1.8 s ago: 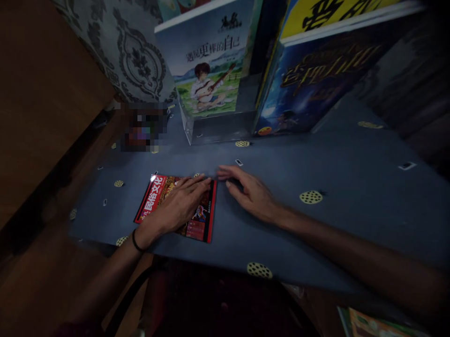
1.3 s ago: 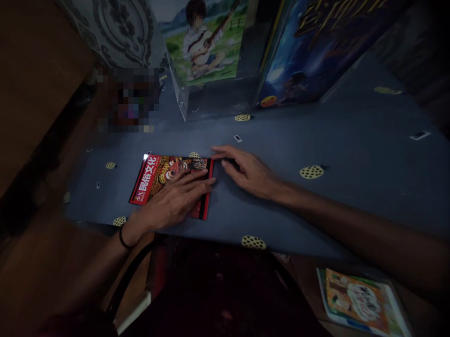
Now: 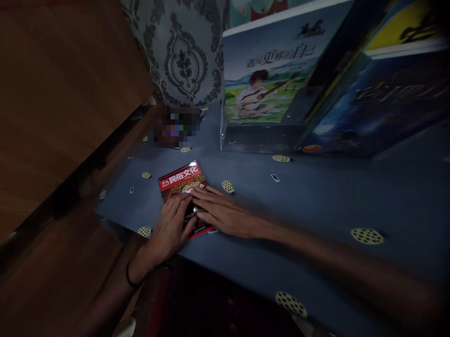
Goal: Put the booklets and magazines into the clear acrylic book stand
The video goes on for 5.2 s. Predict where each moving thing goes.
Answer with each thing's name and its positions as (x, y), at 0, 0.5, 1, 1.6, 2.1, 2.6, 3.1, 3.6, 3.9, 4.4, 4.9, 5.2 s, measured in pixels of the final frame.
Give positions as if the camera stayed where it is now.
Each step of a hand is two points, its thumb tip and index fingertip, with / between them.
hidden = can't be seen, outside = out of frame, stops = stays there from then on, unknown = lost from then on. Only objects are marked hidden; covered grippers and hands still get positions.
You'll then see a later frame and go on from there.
red folk culture book with a mask on the cover: (188, 199) (192, 203) (192, 199) (201, 171) (207, 166) (207, 160) (259, 52) (281, 32) (280, 40) (277, 49) (271, 61) (274, 61)
left hand: (195, 215)/(196, 196) (180, 202)/(168, 183) (173, 184)/(175, 183) (166, 137)/(185, 143) (170, 144)/(189, 145) (180, 147)/(187, 154) (209, 55)/(213, 63) (224, 43)/(226, 56) (229, 48)/(232, 55) (229, 58)/(235, 56) (228, 66)/(230, 72) (231, 62)/(228, 79)
right hand: (196, 217)/(186, 200) (186, 179)/(187, 166) (190, 176)/(194, 161) (218, 144)/(213, 145) (230, 165)/(218, 161) (230, 153)/(229, 161) (312, 43)/(289, 50) (337, 26)/(321, 34) (336, 31)/(320, 35) (323, 42)/(311, 48) (311, 59)/(303, 61) (311, 58)/(303, 56)

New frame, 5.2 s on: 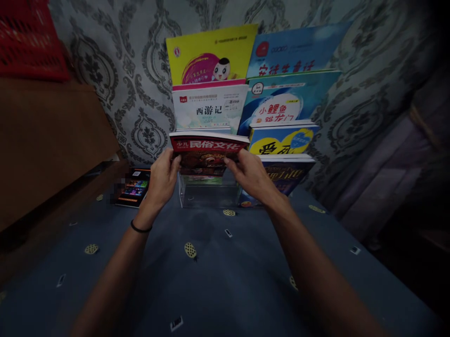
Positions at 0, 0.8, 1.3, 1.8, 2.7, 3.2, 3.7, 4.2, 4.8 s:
left hand: (180, 155)/(179, 162) (181, 156)/(181, 164) (179, 161)/(179, 160) (179, 162)/(182, 163) (180, 160)/(182, 158) (182, 160)/(171, 134) (181, 160)/(173, 132) (180, 160)/(177, 130) (173, 151)/(177, 129)
right hand: (225, 159)/(221, 156) (223, 162)/(219, 154) (226, 161)/(223, 154) (227, 161)/(221, 159) (229, 157)/(222, 155) (226, 160)/(222, 151) (225, 160)/(221, 152) (223, 160)/(221, 151) (219, 161)/(217, 136)

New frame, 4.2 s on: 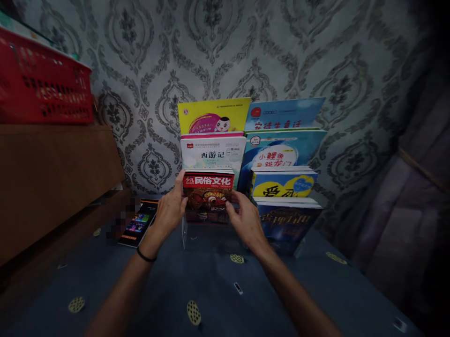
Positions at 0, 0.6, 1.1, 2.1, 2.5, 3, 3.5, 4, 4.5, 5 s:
left hand: (183, 198)/(182, 171) (178, 190)/(182, 170) (178, 187)/(181, 171) (183, 183)/(187, 176) (183, 183)/(187, 175) (184, 185)/(183, 163) (184, 186)/(186, 167) (185, 185)/(187, 167) (184, 189)/(186, 168) (182, 192)/(184, 171)
right hand: (227, 201)/(225, 190) (223, 204)/(221, 180) (219, 206)/(217, 187) (221, 204)/(220, 187) (222, 204)/(221, 187) (221, 205)/(221, 188) (224, 194)/(236, 173) (227, 193)/(236, 170) (226, 208)/(218, 189) (230, 221)/(222, 203)

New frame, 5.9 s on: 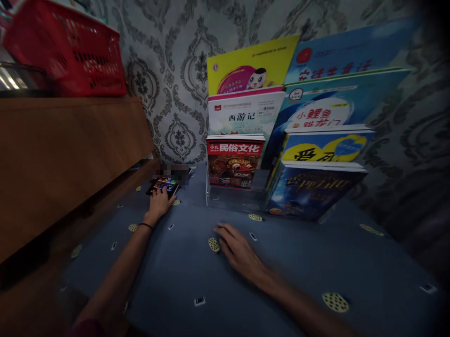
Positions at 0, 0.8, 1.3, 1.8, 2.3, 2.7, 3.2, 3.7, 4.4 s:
black and orange animal book with a lion on the cover: (162, 187) (161, 215) (203, 295) (200, 294) (205, 276) (203, 259) (205, 263) (201, 261) (197, 253)
left hand: (174, 195)/(165, 188) (170, 228)/(181, 213) (192, 258)/(200, 239) (190, 255)/(195, 235) (188, 248)/(191, 230) (180, 235)/(184, 226) (183, 235)/(190, 226) (175, 229)/(185, 222) (149, 269)/(161, 265)
right hand: (221, 239)/(209, 231) (220, 241)/(210, 240) (219, 243)/(209, 241) (210, 259)/(201, 254) outside/(176, 322) (217, 309)/(195, 290) (213, 270)/(208, 245) (214, 267)/(208, 245) (182, 270)/(163, 267)

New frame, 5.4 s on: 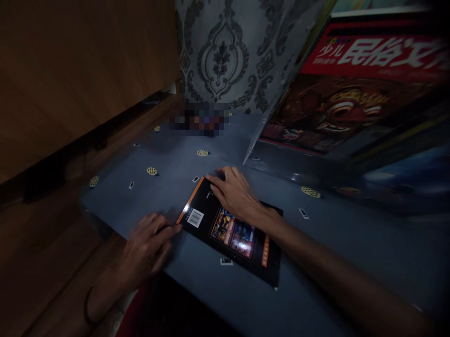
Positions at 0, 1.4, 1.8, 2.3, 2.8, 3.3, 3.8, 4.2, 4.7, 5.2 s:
black and orange animal book with a lion on the cover: (229, 229) (234, 231) (230, 233) (232, 230) (226, 221) (219, 204) (222, 208) (223, 206) (209, 203) (210, 201)
left hand: (169, 232)/(183, 229) (266, 251)/(280, 245) (244, 258)/(260, 245) (234, 270)/(246, 239) (218, 263)/(241, 236) (205, 247)/(214, 225) (220, 246)/(228, 243) (227, 243)/(229, 235) (250, 183)/(233, 178) (247, 176)/(235, 180)
right hand: (211, 185)/(204, 177) (273, 199)/(259, 196) (275, 253)/(257, 246) (264, 301)/(243, 276) (286, 281)/(266, 260) (247, 244)/(231, 236) (248, 228)/(230, 226) (254, 221)/(238, 219) (269, 211)/(253, 211) (268, 212)/(253, 211)

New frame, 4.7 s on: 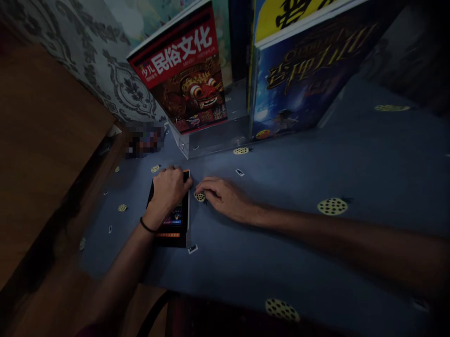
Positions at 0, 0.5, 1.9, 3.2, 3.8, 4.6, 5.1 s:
black and orange animal book with a lion on the cover: (167, 210) (165, 208) (167, 213) (171, 215) (172, 213) (170, 226) (171, 212)
left hand: (189, 176)/(180, 178) (182, 172)/(181, 179) (149, 193)/(151, 194) (174, 202)/(188, 192) (144, 203)/(143, 190) unknown
right hand: (206, 190)/(194, 197) (206, 191)/(195, 197) (195, 215)/(183, 207) (193, 203)/(187, 203) (193, 202)/(186, 197) (183, 210)/(189, 194) (187, 194)/(189, 183)

